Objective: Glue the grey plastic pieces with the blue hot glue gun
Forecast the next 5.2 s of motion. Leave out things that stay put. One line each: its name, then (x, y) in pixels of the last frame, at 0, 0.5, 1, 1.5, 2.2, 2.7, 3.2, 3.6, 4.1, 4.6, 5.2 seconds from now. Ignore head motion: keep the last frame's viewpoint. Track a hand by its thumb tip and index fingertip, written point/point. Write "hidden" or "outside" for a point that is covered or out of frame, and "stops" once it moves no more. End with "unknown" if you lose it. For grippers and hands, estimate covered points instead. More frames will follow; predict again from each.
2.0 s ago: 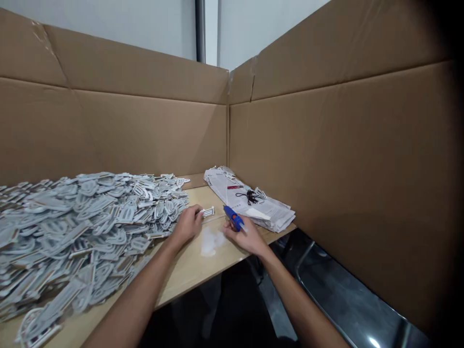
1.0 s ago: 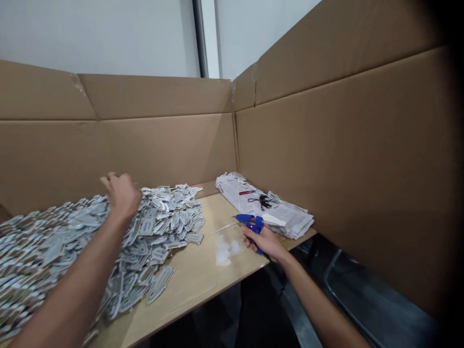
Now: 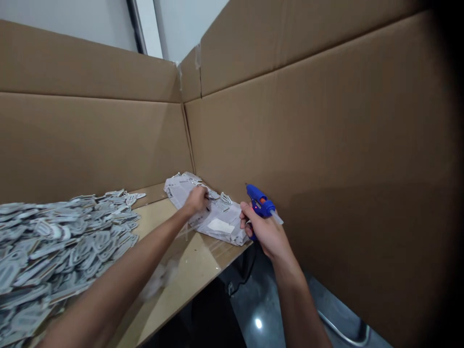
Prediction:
blue hot glue gun: (260, 202) (259, 203) (253, 205) (258, 205) (260, 205) (258, 205) (202, 237) (190, 249) (184, 247) (192, 234) (193, 233)
grey arched plastic piece: (225, 199) (224, 202) (228, 201) (215, 200) (203, 190) (217, 194) (151, 214) (151, 236) (135, 234) (155, 246) (167, 248)
bundled black cord: (207, 196) (154, 192) stops
long translucent glue stick: hidden hidden hidden hidden (185, 262) (185, 262) (171, 279) (169, 286) (167, 295) (165, 305) (173, 301)
left hand: (203, 200)/(207, 200) (218, 212)/(222, 194) (234, 210)/(227, 195) (222, 207)/(220, 199) (204, 200)/(206, 192) (220, 202)/(217, 200) (155, 218)/(154, 217) (154, 235)/(155, 236) (143, 231)/(140, 230) (166, 244)/(167, 241) (171, 245)/(177, 238)
right hand: (239, 201)/(241, 215) (240, 202)/(244, 215) (234, 204)/(237, 218) (239, 203)/(242, 215) (241, 204)/(245, 219) (239, 205)/(243, 218) (190, 247)/(194, 246) (184, 267)/(188, 257) (175, 266)/(182, 253) (179, 248)/(185, 241) (182, 247)/(190, 241)

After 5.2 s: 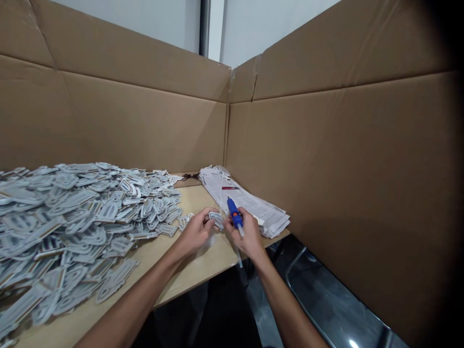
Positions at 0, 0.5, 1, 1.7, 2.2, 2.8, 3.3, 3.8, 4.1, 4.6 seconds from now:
blue hot glue gun: (235, 214) (232, 216) (239, 220) (232, 196) (222, 217) (218, 223) (218, 222) (221, 219) stops
grey arched plastic piece: (216, 219) (204, 212) (179, 211) (183, 215) (187, 226) (189, 226) (188, 226) (189, 222) stops
long translucent glue stick: (239, 251) (223, 215) (218, 203) (199, 213) hidden hidden hidden hidden hidden hidden
left hand: (217, 218)/(220, 215) (208, 209)/(204, 208) (192, 215)/(183, 203) (192, 220)/(187, 218) (197, 229)/(191, 224) (199, 228)/(193, 224) (199, 228)/(193, 223) (198, 227)/(193, 219) (197, 226)/(194, 216) (196, 224)/(192, 216)
right hand: (226, 222)/(231, 219) (227, 224)/(231, 220) (244, 230)/(243, 224) (237, 192)/(227, 209) (217, 222)/(215, 235) (212, 227)/(211, 243) (213, 227)/(213, 245) (217, 225)/(215, 236) (217, 224)/(216, 235) (214, 224)/(213, 239)

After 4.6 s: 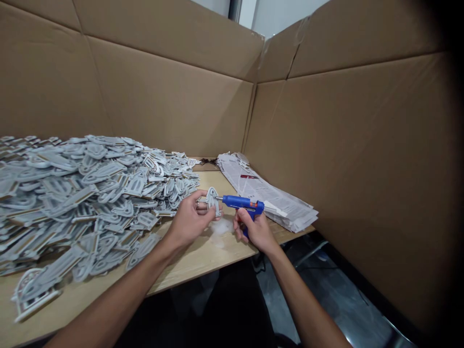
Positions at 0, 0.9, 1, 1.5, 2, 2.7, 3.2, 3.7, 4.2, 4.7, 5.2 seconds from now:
blue hot glue gun: (244, 204) (240, 206) (240, 206) (236, 211) (233, 215) (258, 195) (241, 209) (238, 210) (235, 212) (227, 218) (260, 195)
grey arched plastic piece: (212, 202) (210, 201) (210, 201) (210, 201) (210, 204) (209, 202) (210, 209) (209, 210) (209, 209) (207, 209) (216, 233)
long translucent glue stick: hidden hidden hidden hidden (241, 195) (241, 209) (243, 192) (242, 191) (242, 192) (242, 192) hidden
left hand: (222, 207)/(217, 198) (221, 205)/(214, 198) (221, 205)/(213, 197) (219, 208)/(218, 199) (218, 211)/(222, 205) (214, 198)/(205, 209) (214, 203)/(212, 208) (215, 205)/(213, 210) (216, 204)/(211, 211) (213, 206)/(208, 213) (229, 228)/(221, 240)
right hand: (239, 208)/(235, 224) (233, 211)/(235, 233) (232, 210)/(235, 233) (229, 217)/(231, 223) (228, 222)/(236, 227) (251, 199)/(244, 211) (233, 216)/(238, 228) (232, 216)/(236, 227) (226, 220)/(233, 224) (230, 224)/(234, 227) (251, 197)/(241, 202)

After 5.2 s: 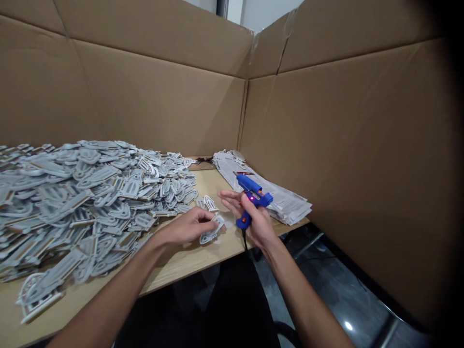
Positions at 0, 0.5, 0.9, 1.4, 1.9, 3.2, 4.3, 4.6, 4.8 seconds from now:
blue hot glue gun: (252, 191) (249, 193) (250, 192) (244, 197) (253, 190) (248, 193) (245, 197) (250, 195) (253, 194)
grey arched plastic piece: (212, 230) (218, 230) (212, 211) (213, 204) (213, 204) (214, 202) (222, 207) (227, 203) (228, 202)
left hand: (224, 224)/(217, 237) (227, 225)/(219, 240) (218, 206)/(213, 216) (216, 205)/(212, 204) (217, 205)/(211, 206) (217, 206)/(212, 206) (223, 211)/(219, 209) (212, 196)/(206, 205) (213, 199)/(205, 208)
right hand: (243, 194)/(234, 199) (235, 193)/(231, 201) (239, 193)/(239, 210) (231, 196)/(228, 206) (243, 192)/(236, 203) (234, 193)/(227, 198) (225, 203)/(227, 204) (230, 200)/(233, 203) (233, 198)/(234, 202)

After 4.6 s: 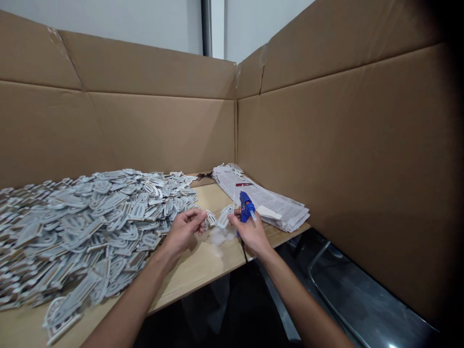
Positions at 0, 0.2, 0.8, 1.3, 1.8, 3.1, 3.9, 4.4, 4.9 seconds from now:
blue hot glue gun: (246, 207) (248, 206) (246, 207) (246, 207) (239, 211) (245, 207) (257, 203) (263, 200) (260, 201)
grey arched plastic piece: (225, 217) (227, 216) (226, 217) (224, 218) (216, 223) (211, 215) (173, 191) (136, 176) hidden
left hand: (210, 212)/(206, 220) (211, 215)/(205, 224) (214, 218)/(209, 227) (199, 205)/(212, 224) (217, 221)/(213, 226) (216, 217)/(209, 222) (176, 190)/(172, 194) (133, 180)/(134, 180) (222, 233)/(223, 223)
right hand: (228, 214)/(232, 216) (230, 212)/(232, 215) (228, 213)/(232, 216) (227, 214)/(231, 215) (221, 221)/(225, 223) (230, 215)/(236, 214) (246, 205)/(241, 212) (249, 202)/(243, 211) (245, 206)/(246, 213)

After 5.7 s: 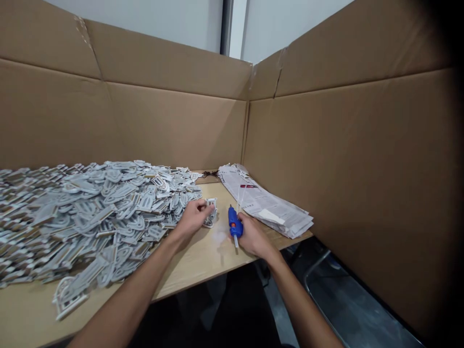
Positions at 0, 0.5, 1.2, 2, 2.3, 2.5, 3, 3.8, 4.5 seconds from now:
blue hot glue gun: (235, 223) (244, 213) (245, 210) (241, 210) (242, 210) (244, 208) (243, 207) (239, 215) (238, 215)
grey arched plastic piece: (211, 212) (221, 211) (229, 220) (228, 219) (225, 214) (226, 215) (218, 207) (214, 205) (218, 207)
left hand: (216, 206)/(209, 215) (220, 209)/(218, 214) (233, 221)/(231, 213) (237, 220)/(232, 218) (231, 216)/(222, 212) (233, 218)/(233, 219) (224, 205)/(224, 210) (219, 211)/(218, 207) (221, 217)/(224, 205)
right hand: (237, 235)/(236, 226) (241, 222)/(242, 217) (237, 221)/(241, 214) (234, 221)/(240, 216) (234, 216)/(241, 216) (233, 215)/(242, 215) (236, 209)/(235, 214) (230, 221)/(234, 226) (229, 220)/(232, 225)

